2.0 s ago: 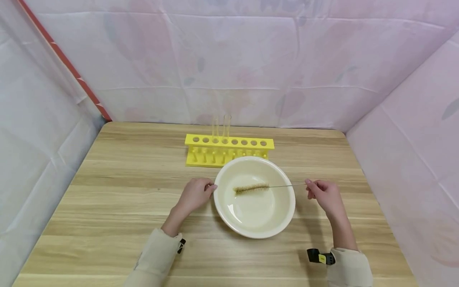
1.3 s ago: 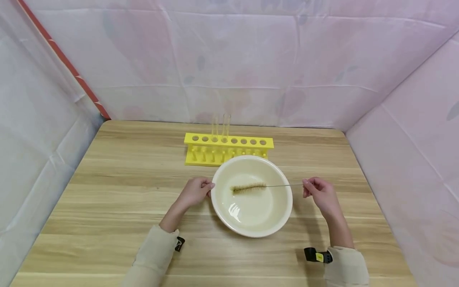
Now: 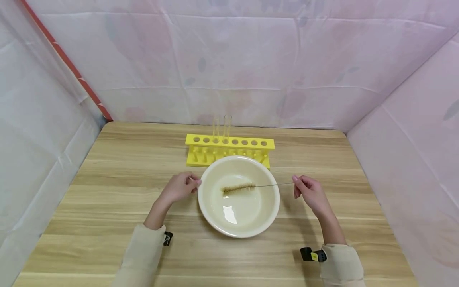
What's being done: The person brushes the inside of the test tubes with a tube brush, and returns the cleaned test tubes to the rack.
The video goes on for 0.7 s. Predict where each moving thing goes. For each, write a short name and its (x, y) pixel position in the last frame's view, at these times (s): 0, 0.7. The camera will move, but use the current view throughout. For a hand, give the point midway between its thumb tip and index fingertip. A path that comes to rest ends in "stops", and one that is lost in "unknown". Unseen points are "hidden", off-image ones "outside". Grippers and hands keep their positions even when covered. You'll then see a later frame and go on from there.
left hand: (206, 183) (210, 136)

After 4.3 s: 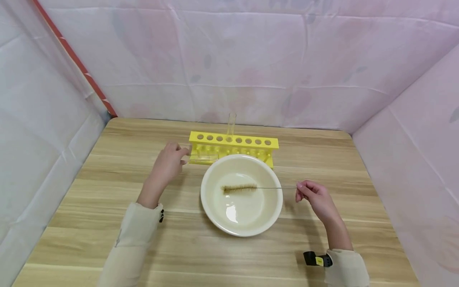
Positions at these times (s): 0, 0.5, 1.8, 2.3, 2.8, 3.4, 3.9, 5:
wire tube brush with brown bristles: (258, 187) (263, 182) (265, 173) (265, 175) (265, 176) (260, 174) (259, 175) (255, 173)
clear glass test tube: (192, 156) (187, 164) (198, 169) (198, 170) (198, 171) (203, 170) stops
left hand: (192, 159) (188, 167) (202, 172) (203, 173) (204, 175) (209, 173) (208, 171) (203, 171)
right hand: (306, 190) (313, 187) (316, 182) (316, 180) (316, 180) (309, 179) (308, 180) (303, 180)

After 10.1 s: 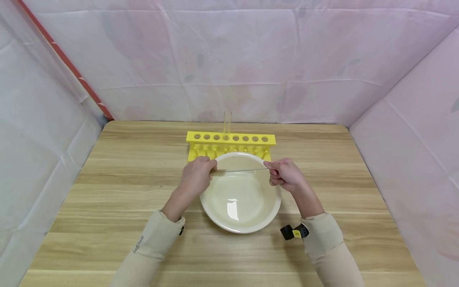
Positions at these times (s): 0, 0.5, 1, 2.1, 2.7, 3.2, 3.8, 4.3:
wire tube brush with brown bristles: (232, 171) (231, 171) (233, 173) (236, 172) (238, 170) (242, 171) (245, 171) (248, 171)
clear glass test tube: (214, 172) (211, 173) (212, 174) (207, 175) (204, 173) (203, 174) stops
left hand: (217, 174) (217, 176) (218, 178) (214, 180) (210, 177) stops
right hand: (279, 170) (276, 171) (280, 172) (283, 172) (287, 170) (292, 170) (295, 172) (300, 171)

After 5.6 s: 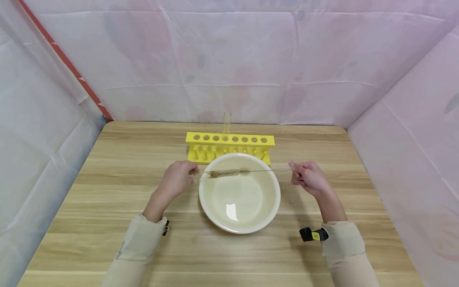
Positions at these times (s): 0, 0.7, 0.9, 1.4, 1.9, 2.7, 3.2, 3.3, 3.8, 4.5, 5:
wire tube brush with brown bristles: (252, 171) (254, 172) (255, 172) (256, 171) (260, 172) (273, 169) (272, 171) (271, 172) (268, 173) (265, 174) (263, 174)
clear glass test tube: (195, 175) (193, 177) (192, 177) (188, 177) (189, 177) (177, 176) (177, 178) (179, 179) (184, 179) stops
left hand: (201, 179) (200, 180) (200, 180) (196, 180) (196, 180) (182, 180) (181, 181) (184, 182) (189, 182) stops
right hand: (304, 171) (307, 171) (307, 171) (308, 172) (313, 173) (328, 172) (326, 178) (325, 178) (320, 178) (317, 178) (315, 176)

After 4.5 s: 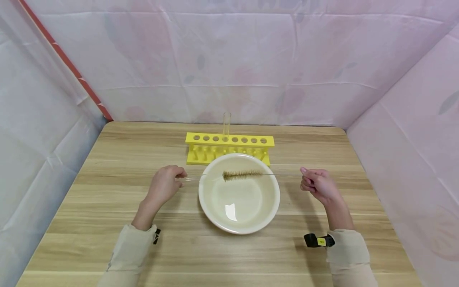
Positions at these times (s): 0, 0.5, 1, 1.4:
wire tube brush with brown bristles: (265, 175) (263, 174) (254, 173) (244, 168)
clear glass test tube: (186, 179) (186, 178) (192, 177) (203, 171)
left hand: (189, 182) (189, 183) (195, 181) (203, 173)
right hand: (316, 179) (314, 177) (307, 175) (295, 172)

